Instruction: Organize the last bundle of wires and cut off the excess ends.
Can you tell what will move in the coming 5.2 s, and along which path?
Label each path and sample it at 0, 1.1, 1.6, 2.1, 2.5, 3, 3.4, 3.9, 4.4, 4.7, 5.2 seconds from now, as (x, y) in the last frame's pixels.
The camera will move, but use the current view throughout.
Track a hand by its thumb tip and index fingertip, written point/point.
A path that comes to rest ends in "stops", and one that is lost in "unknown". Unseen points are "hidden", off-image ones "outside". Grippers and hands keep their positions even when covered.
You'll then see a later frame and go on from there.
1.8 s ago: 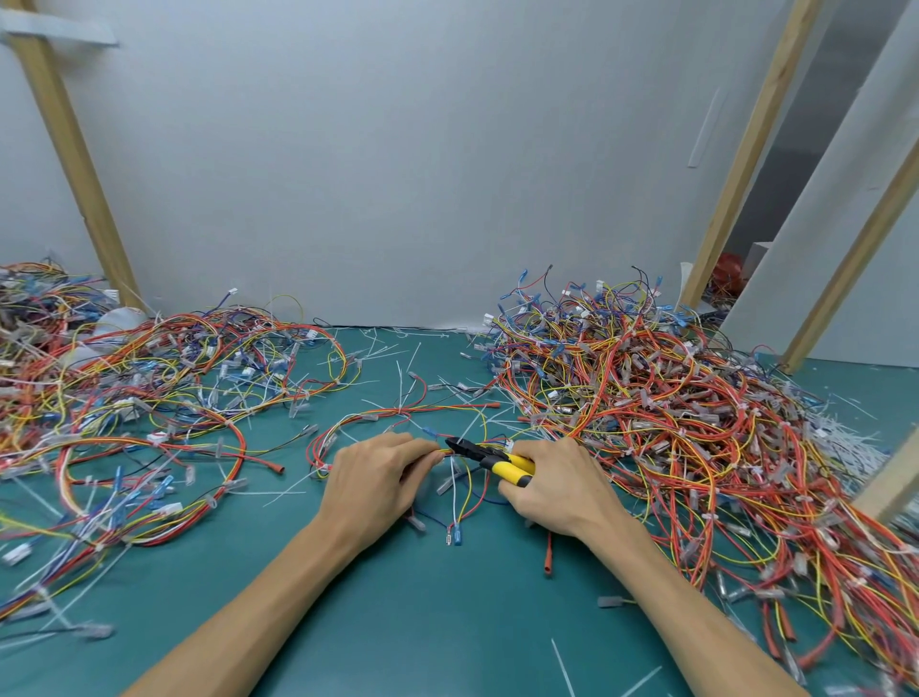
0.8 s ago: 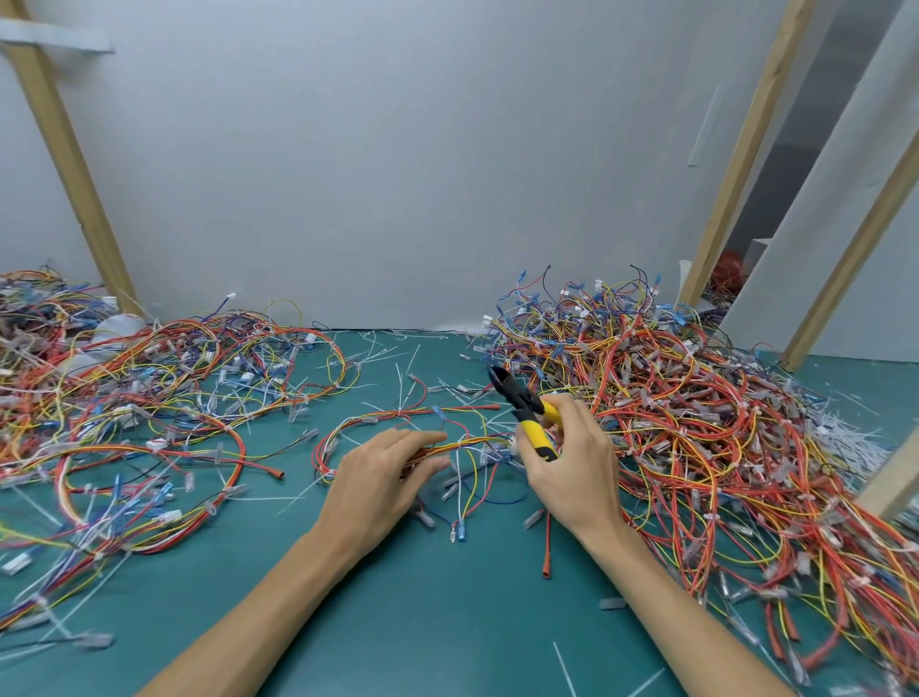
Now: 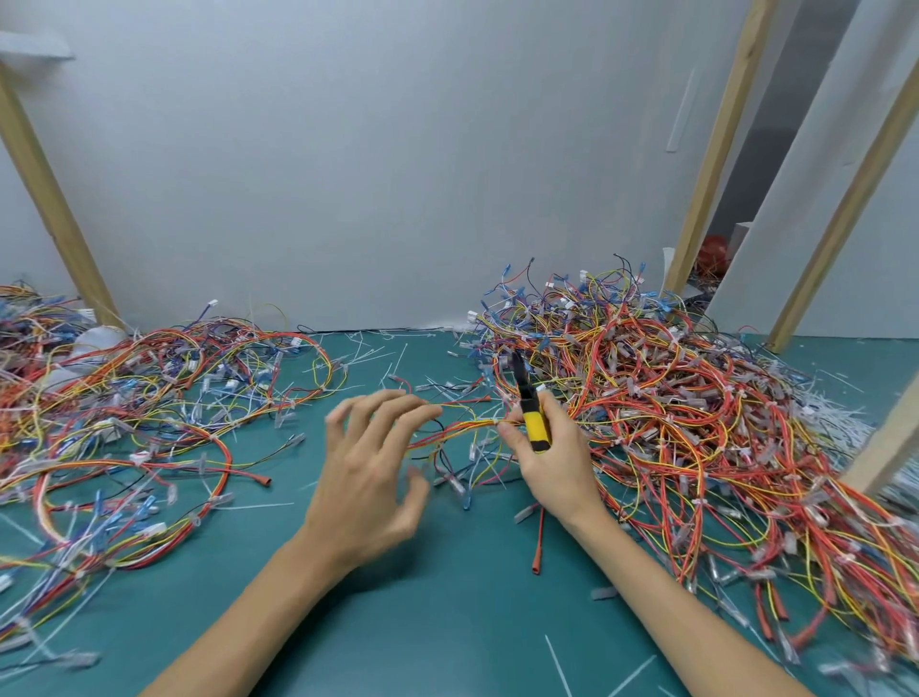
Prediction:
yellow and black cutting pliers: (533, 411) (499, 432) (503, 430) (492, 437) (534, 421) (513, 422) (500, 440) (491, 443) (526, 407) (542, 407) (564, 351)
bundle of multicolored wires: (448, 435) (469, 489) (468, 502) (459, 492) (450, 467) (441, 469) (437, 455) (438, 443) (447, 441) (441, 433) (450, 401)
left hand: (412, 468)/(434, 411) (478, 473)/(455, 501) (475, 502)/(470, 509) (475, 489)/(481, 463) (438, 443)/(442, 445) (437, 440)/(433, 432) (441, 444)/(451, 402) (412, 420)/(424, 435) (429, 419)/(444, 441) (418, 400)/(449, 417) (413, 453)/(416, 426)
right hand: (497, 420)/(516, 412) (471, 452)/(484, 456) (476, 449)/(489, 449) (469, 459)/(481, 460) (507, 411)/(502, 416) (469, 428)/(478, 432) (444, 465)/(470, 441) (477, 447)/(488, 434) (485, 425)/(498, 413) (506, 408)/(508, 399) (518, 375)/(543, 365)

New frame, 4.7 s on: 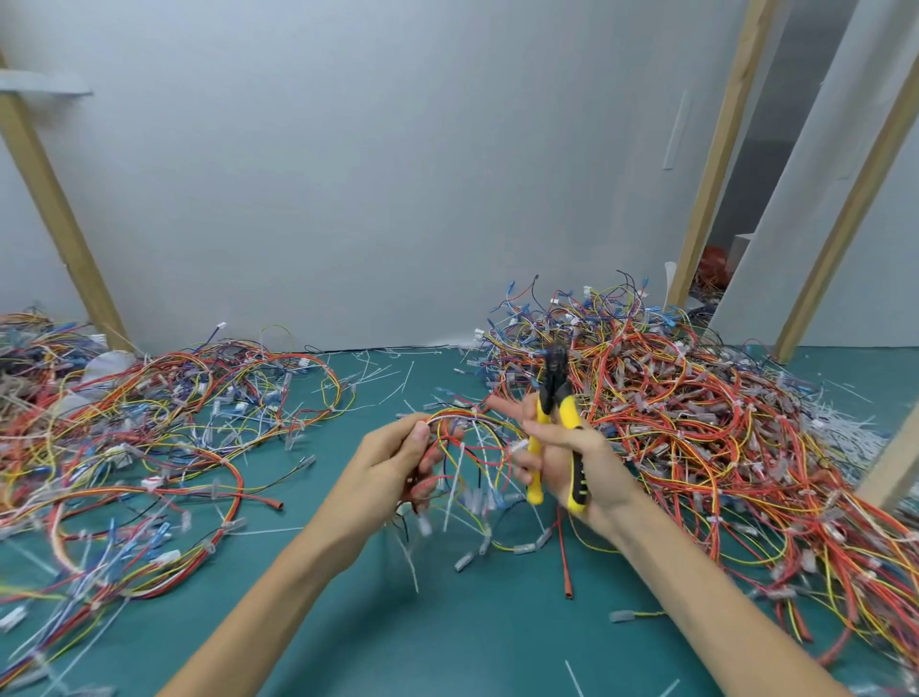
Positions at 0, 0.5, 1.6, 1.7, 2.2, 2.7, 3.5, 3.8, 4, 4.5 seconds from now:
yellow and black cutting pliers: (556, 427) (575, 370) (501, 436) (500, 432) (469, 444) (555, 435) (522, 462) (517, 451) (521, 450) (506, 470)
bundle of multicolored wires: (455, 456) (462, 422) (437, 483) (440, 486) (437, 488) (435, 477) (416, 474) stops
left hand: (432, 422)/(463, 438) (426, 475)/(429, 448) (436, 485)/(446, 471) (446, 489)/(447, 478) (465, 479)/(461, 485) (445, 465)/(447, 476) (425, 457)/(428, 471) (410, 454)/(417, 474) stops
right hand: (520, 429)/(520, 420) (529, 395)/(554, 385) (493, 467)/(499, 447) (490, 461)/(492, 438) (466, 458)/(462, 437) (525, 417)/(514, 440) (486, 488)/(503, 447) (506, 481)/(507, 437) (518, 483)/(520, 429) (508, 507)/(509, 445)

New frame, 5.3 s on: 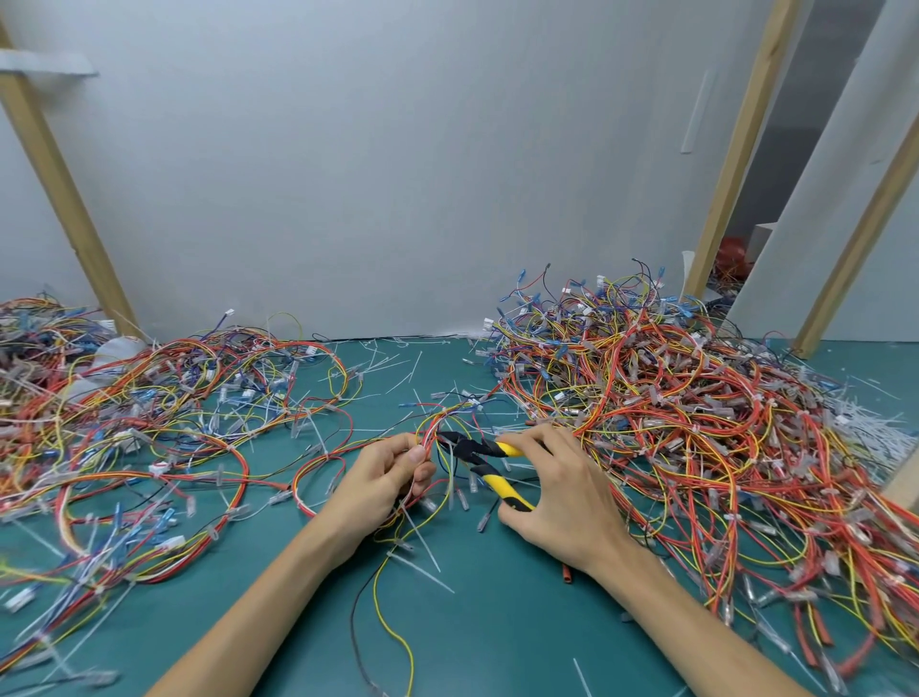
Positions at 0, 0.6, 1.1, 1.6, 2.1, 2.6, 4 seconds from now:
right hand: (503, 503)/(497, 443) (481, 490)/(494, 500) (500, 498)/(495, 449) (491, 498)/(490, 498) (474, 500)/(477, 459) (479, 500)/(485, 454) (488, 504)/(487, 471)

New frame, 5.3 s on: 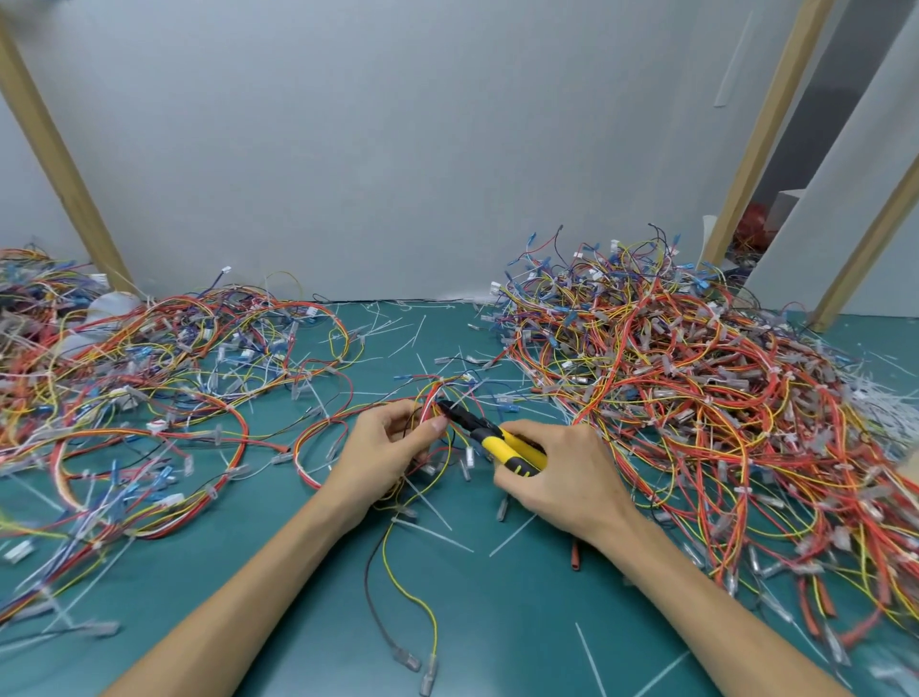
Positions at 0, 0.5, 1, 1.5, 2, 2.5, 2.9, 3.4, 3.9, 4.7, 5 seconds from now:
yellow and black cutting pliers: (501, 444) (492, 438) (495, 462) (490, 462) (495, 461) (504, 466) (502, 466) (501, 465) (501, 462) (529, 423) (544, 413)
left hand: (445, 418)/(442, 433) (438, 411)/(437, 439) (440, 414)/(428, 445) (437, 418)/(424, 445) (443, 420)/(431, 447) (448, 425)/(442, 445) (447, 423)/(444, 439) (446, 422)/(445, 439) (444, 423)/(445, 436) (399, 388)/(449, 407) (417, 467)/(461, 381)
right hand: (498, 463)/(497, 439) (481, 440)/(497, 474) (488, 429)/(496, 484) (483, 436)/(481, 481) (481, 434)/(498, 485) (490, 434)/(489, 493) (487, 433)/(490, 493) (485, 434)/(494, 493) (486, 433)/(497, 492) (535, 394)/(498, 426) (556, 388)/(509, 411)

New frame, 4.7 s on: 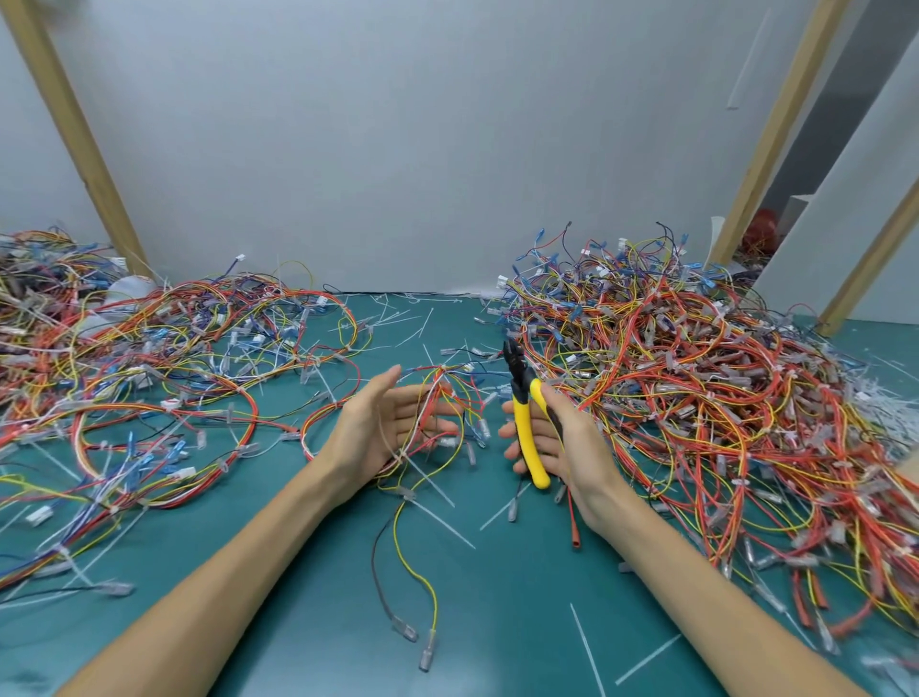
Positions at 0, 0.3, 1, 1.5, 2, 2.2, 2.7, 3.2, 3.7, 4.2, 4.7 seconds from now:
yellow and black cutting pliers: (531, 411) (546, 401) (553, 401) (552, 402) (549, 402) (547, 402) (543, 403) (534, 406) (534, 407) (534, 408) (558, 373)
bundle of multicolored wires: (419, 424) (438, 413) (444, 423) (443, 424) (438, 416) (434, 412) (435, 410) (426, 413) stops
left hand: (406, 372)/(454, 394) (421, 448)/(466, 368) (422, 427)/(432, 439) (449, 443)/(448, 434) (446, 408)/(442, 429) (441, 404)/(423, 423) (436, 403)/(433, 416) (431, 399)/(415, 442) (421, 403)/(417, 401) (438, 401)/(425, 400) (440, 404)/(424, 414)
right hand: (538, 382)/(500, 414) (559, 378)/(512, 399) (565, 376)/(519, 397) (562, 377)/(518, 397) (559, 378)/(515, 398) (558, 379)/(514, 398) (553, 379)/(511, 401) (544, 383)/(506, 406) (542, 384)/(506, 407) (542, 384)/(504, 407) (564, 376)/(532, 382)

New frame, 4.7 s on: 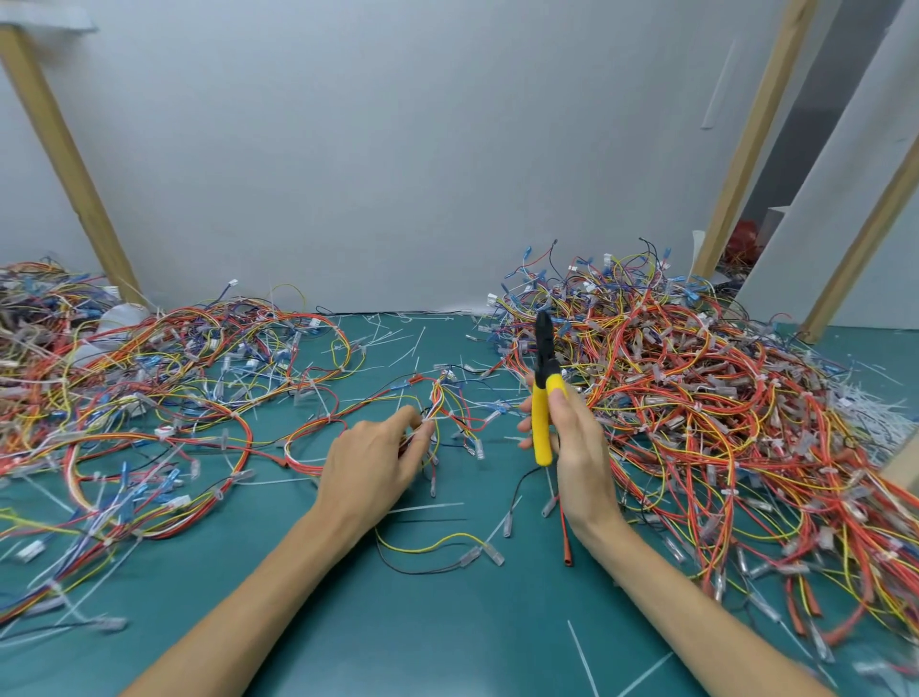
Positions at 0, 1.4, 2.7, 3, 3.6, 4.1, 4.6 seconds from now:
yellow and black cutting pliers: (547, 389) (522, 421) (520, 426) (520, 427) (518, 427) (517, 414) (490, 442)
left hand: (433, 424)/(418, 434) (435, 429)/(405, 448) (434, 427)/(414, 450) (435, 428)/(413, 449) (434, 428)/(412, 452) (430, 418)/(395, 455) (422, 428)/(414, 445)
right hand: (553, 393)/(523, 399) (529, 400)/(491, 420) (523, 404)/(490, 432) (523, 404)/(490, 434) (521, 407)/(489, 436) (508, 432)/(515, 391) (484, 458)/(486, 416)

